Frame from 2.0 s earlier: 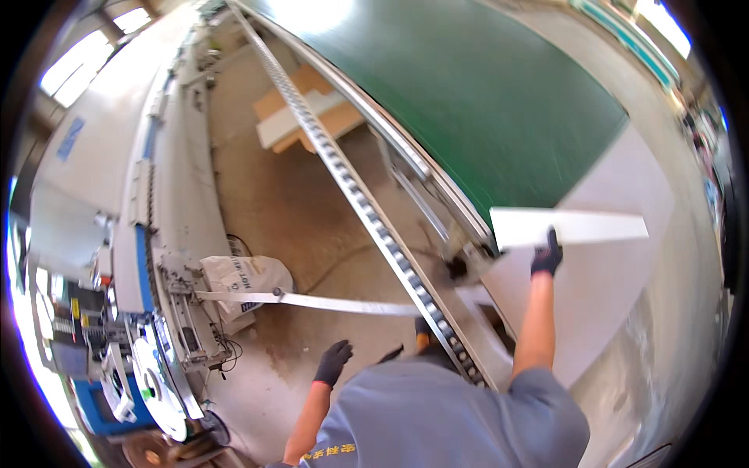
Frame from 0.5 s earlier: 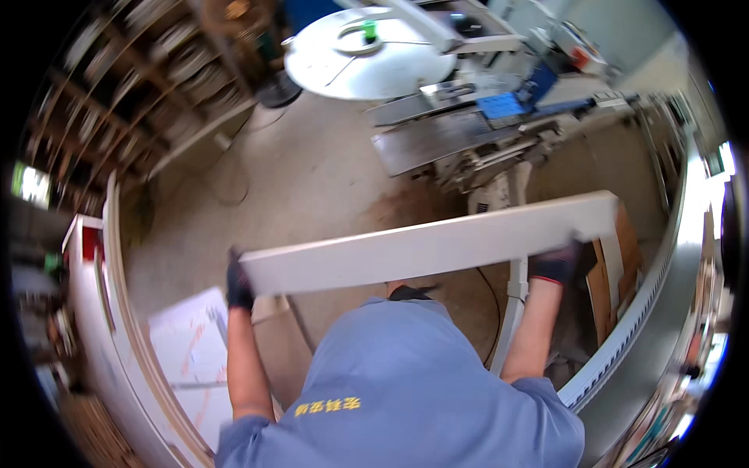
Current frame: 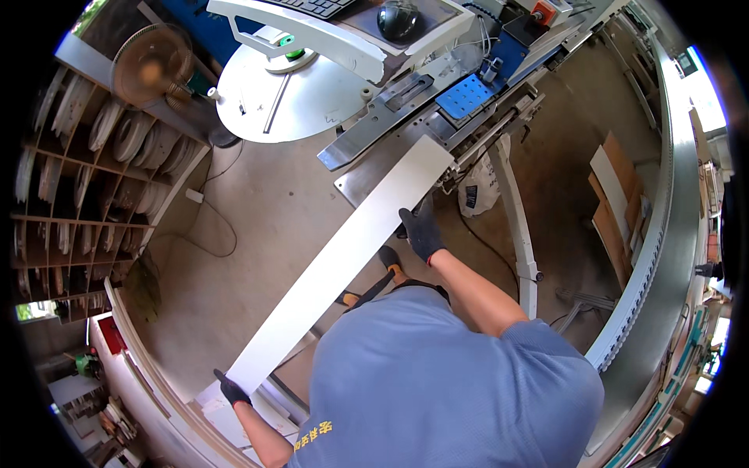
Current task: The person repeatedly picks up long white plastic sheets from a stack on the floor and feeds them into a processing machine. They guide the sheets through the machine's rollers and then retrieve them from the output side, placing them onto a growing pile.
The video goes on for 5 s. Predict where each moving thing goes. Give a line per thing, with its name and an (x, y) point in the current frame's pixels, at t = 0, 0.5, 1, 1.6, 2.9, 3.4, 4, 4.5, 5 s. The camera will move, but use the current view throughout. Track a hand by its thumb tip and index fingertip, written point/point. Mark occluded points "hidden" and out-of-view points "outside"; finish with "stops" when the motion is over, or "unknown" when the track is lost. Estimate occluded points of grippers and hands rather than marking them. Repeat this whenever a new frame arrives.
plain white board: (334, 267) (335, 200) (368, 177) (383, 163) (437, 123) hidden hidden hidden hidden
cart loaded with white panels: (211, 427) (211, 427) (211, 427) (211, 427) (211, 427) (211, 427) (211, 427) (211, 427) outside
left hand: (213, 367)/(233, 375) (223, 280)/(237, 292) (245, 266)/(256, 274) (316, 255)/(291, 246) (312, 309)/(310, 311) (311, 309)/(311, 310) (333, 338)/(338, 340) (384, 455)/(382, 440) (386, 465)/(380, 457)
right hand: (401, 212)/(410, 203) (372, 186)/(403, 173) (404, 161)/(431, 147) (414, 155)/(431, 143) (420, 154)/(445, 139) (455, 121)/(478, 112) (446, 171)/(449, 153) (303, 326)/(294, 320) (260, 363)/(264, 353)

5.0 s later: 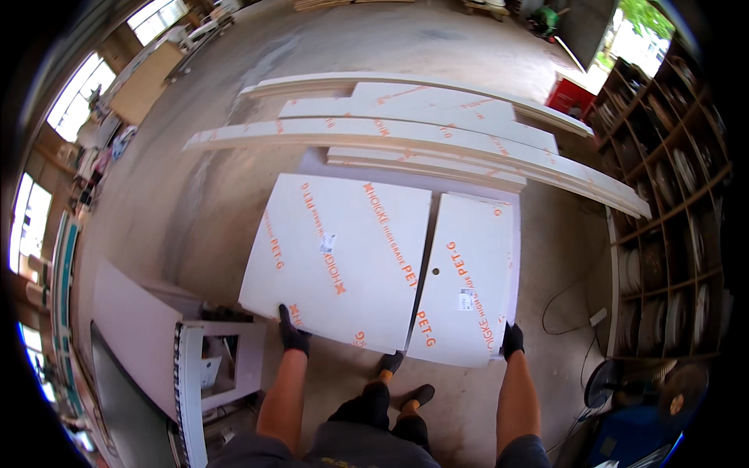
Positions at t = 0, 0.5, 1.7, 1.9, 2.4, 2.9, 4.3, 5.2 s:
wider white board with orange print: (415, 117) (415, 117) (415, 117) (454, 132) (494, 144) (577, 202) outside outside
cart loaded with white panels: (398, 193) (388, 186) (431, 139) (412, 148) (401, 150) (562, 458) stops
left hand: (280, 308)/(292, 302) (271, 287)/(282, 284) (406, 294)/(389, 263) (400, 290)/(379, 269) (377, 279)/(360, 273) (540, 209)/(547, 220) outside outside
right hand: (502, 319)/(500, 321) (495, 320)/(489, 323) (546, 195)/(558, 198) (532, 197)/(530, 207) (569, 230)/(562, 229) (622, 400)/(620, 389) outside outside

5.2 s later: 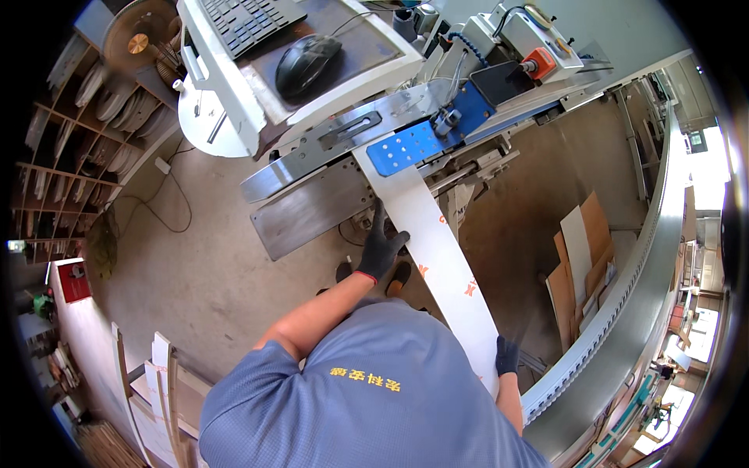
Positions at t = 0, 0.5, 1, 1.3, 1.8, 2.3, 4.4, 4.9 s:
wider white board with orange print: (442, 263) (469, 250) (511, 265) (557, 281) (642, 136) stops
long narrow white strip with orange print: (161, 380) (161, 380) hidden hidden hidden hidden (168, 458) (187, 445)
left hand: (405, 236)/(381, 203) (447, 212)/(419, 180) (453, 184)/(448, 171) (413, 214)/(408, 214) (334, 271)/(334, 267) (329, 255)/(329, 258) (290, 400)/(289, 399) (193, 427)/(192, 419)
right hand: (501, 338)/(499, 341) (521, 327)/(519, 320) (538, 283)/(535, 287) (561, 265)/(569, 266) (428, 346)/(441, 342) (417, 351)/(417, 348) (184, 375)/(164, 367) (262, 315)/(237, 297)

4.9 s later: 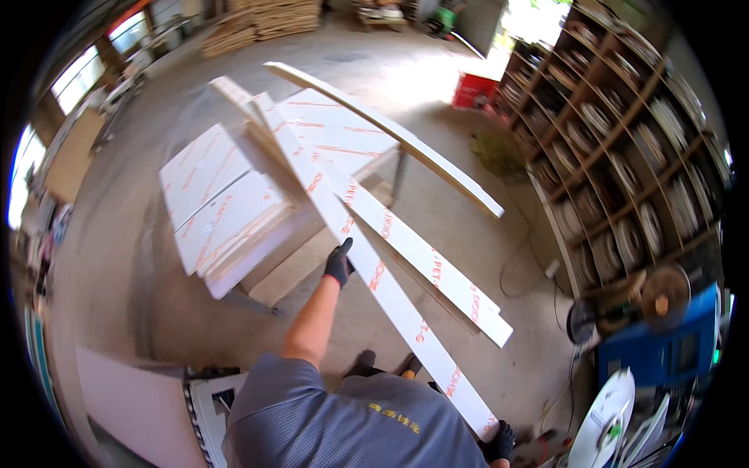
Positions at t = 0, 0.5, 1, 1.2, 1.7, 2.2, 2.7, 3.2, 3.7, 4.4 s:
long narrow white strip with orange print: (357, 248) (502, 438) outside outside outside outside outside outside outside outside
left hand: (354, 242)/(361, 242) (459, 351)/(470, 356) (541, 338)/(551, 318) (540, 380)/(546, 373) outside outside outside outside outside outside
right hand: (477, 440)/(499, 423) (494, 433)/(487, 441) outside outside outside outside outside stops

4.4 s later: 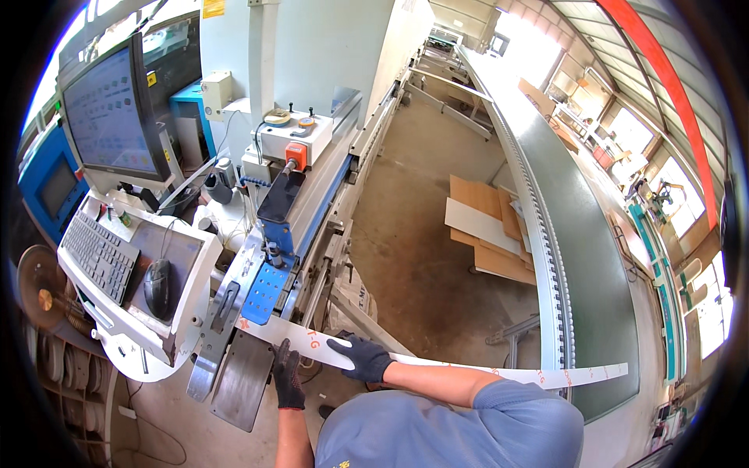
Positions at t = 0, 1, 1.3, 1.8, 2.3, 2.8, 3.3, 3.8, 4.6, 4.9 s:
long narrow white strip with orange print: (421, 363) (420, 362) (417, 360) (385, 344) (397, 305) (445, 276) (480, 124) stops
left hand: (294, 355)/(288, 341) (293, 357)/(289, 343) (296, 356)/(291, 343) (307, 343)/(302, 329) (323, 303)/(318, 295) (327, 266)/(326, 255) (312, 439)/(308, 439) (319, 461)/(313, 449) unknown
right hand: (345, 369)/(329, 341) (345, 370)/(329, 341) (346, 368)/(331, 340) (353, 356)/(341, 327) (367, 321)/(354, 291) (370, 277)/(360, 248) (432, 396)/(438, 378) (408, 391)/(412, 373) (393, 438)/(391, 434) outside

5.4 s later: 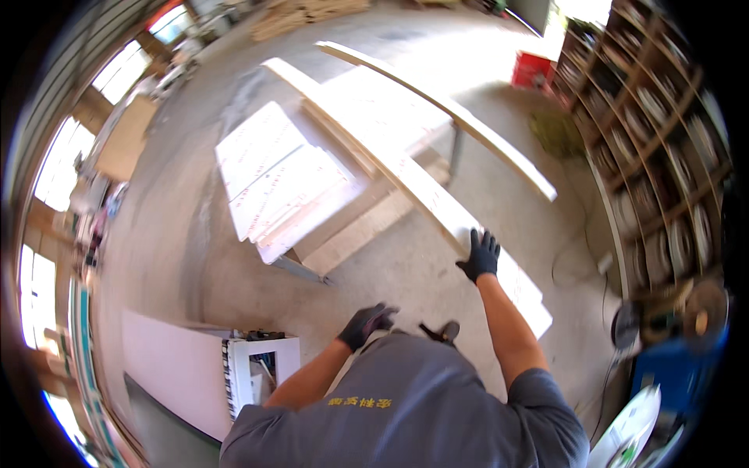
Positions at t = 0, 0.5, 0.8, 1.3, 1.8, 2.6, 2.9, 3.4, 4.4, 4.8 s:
long narrow white strip with orange print: (398, 170) (381, 175) (371, 210) (436, 426) outside outside outside outside outside outside
left hand: (383, 306)/(394, 311) (383, 269)/(385, 274) (365, 199)/(380, 202) (433, 270)/(454, 280) (566, 284)/(568, 287) outside outside outside outside outside
right hand: (459, 264)/(476, 230) (468, 307)/(477, 280) (474, 413)/(493, 391) (457, 424)/(452, 433) outside outside outside outside outside outside

